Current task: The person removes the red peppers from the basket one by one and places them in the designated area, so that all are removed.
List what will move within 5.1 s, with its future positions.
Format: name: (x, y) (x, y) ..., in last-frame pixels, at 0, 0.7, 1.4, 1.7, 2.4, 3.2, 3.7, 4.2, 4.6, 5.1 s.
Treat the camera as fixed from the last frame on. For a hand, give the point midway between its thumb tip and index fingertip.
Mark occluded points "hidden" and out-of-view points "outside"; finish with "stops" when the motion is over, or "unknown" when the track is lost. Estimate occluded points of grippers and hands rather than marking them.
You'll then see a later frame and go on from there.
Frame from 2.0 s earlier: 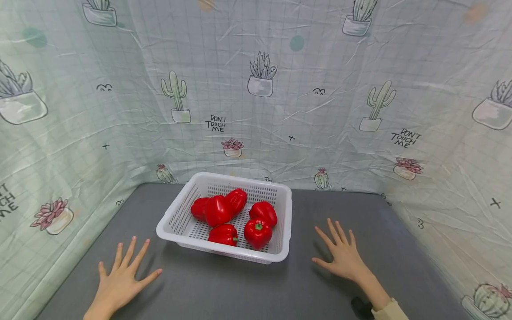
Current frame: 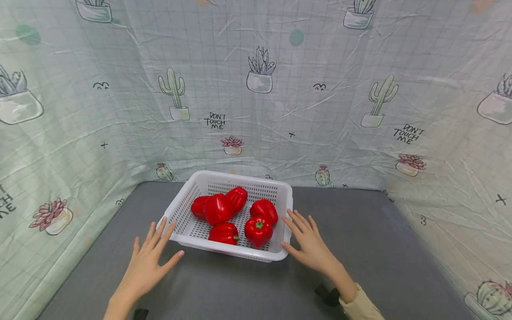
red bell pepper: (258, 230) (258, 230) (258, 230) (258, 230) (257, 231) (258, 229) (262, 224) (270, 219) (282, 213) (295, 209)
left hand: (177, 239) (186, 224) (186, 216) stops
right hand: (280, 232) (266, 229) (257, 229) (253, 231) (251, 234) (251, 233) (255, 228) (262, 223) (272, 217) (289, 210)

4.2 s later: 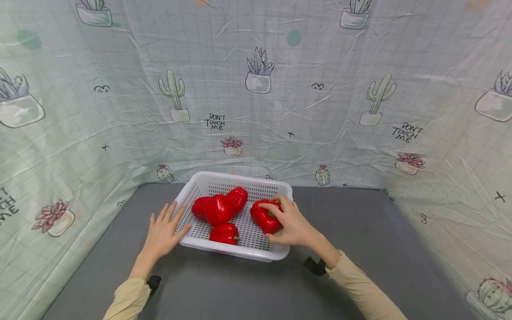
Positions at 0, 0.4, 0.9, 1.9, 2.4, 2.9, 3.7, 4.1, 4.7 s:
red bell pepper: (270, 218) (281, 212) (295, 208) (317, 202) (316, 196) (313, 193) (309, 194) stops
right hand: (262, 223) (272, 216) (289, 209) (313, 200) (312, 195) (309, 190) (305, 193) stops

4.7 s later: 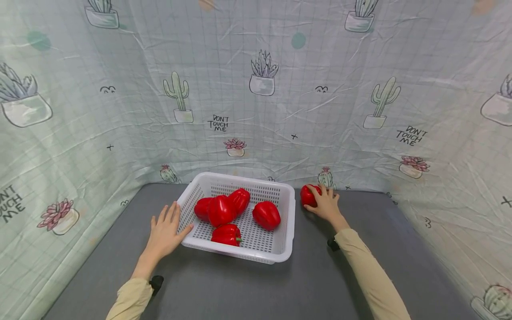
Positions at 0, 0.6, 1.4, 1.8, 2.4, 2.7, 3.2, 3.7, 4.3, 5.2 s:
right hand: (305, 195) (306, 196) (304, 198) (299, 199) (280, 204) (272, 205) (270, 204) (268, 204) (260, 205) (259, 212)

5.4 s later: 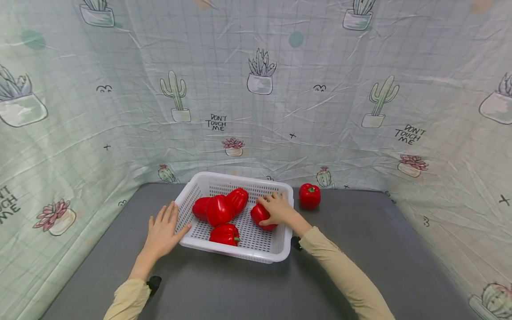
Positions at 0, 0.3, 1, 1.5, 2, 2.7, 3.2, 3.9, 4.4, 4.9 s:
red bell pepper: (265, 216) (265, 217) (264, 217) (265, 213) (271, 210) (285, 205) (308, 208) (330, 212) (341, 207) (343, 201)
right hand: (257, 213) (256, 217) (257, 217) (257, 218) (260, 217) (275, 208) (298, 210) (321, 213) (332, 206) (337, 199)

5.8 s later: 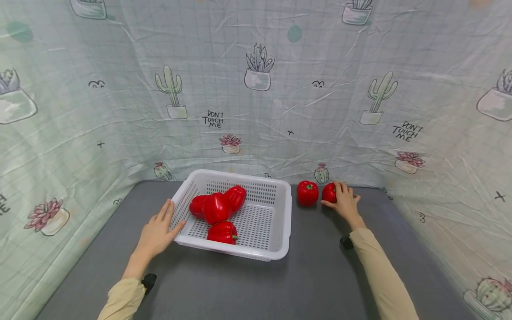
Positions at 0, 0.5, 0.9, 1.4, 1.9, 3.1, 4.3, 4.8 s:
right hand: (327, 191) (323, 190) (322, 192) (324, 192) (322, 192) (284, 214) (219, 189) (209, 202)

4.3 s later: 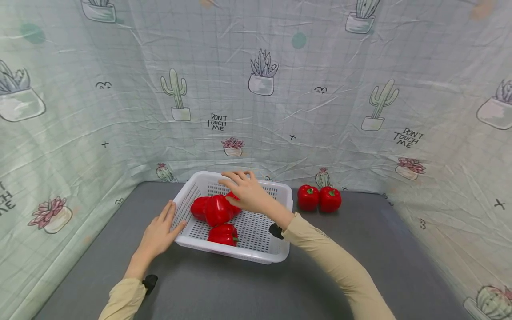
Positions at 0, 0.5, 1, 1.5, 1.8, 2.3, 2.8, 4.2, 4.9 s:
red bell pepper: (218, 210) (218, 210) (217, 212) (219, 212) (221, 210) (221, 209) (223, 208) (227, 205) (241, 208)
right hand: (221, 191) (211, 204) (213, 215) (217, 223) (218, 217) (218, 213) (219, 211) (220, 208) (234, 212)

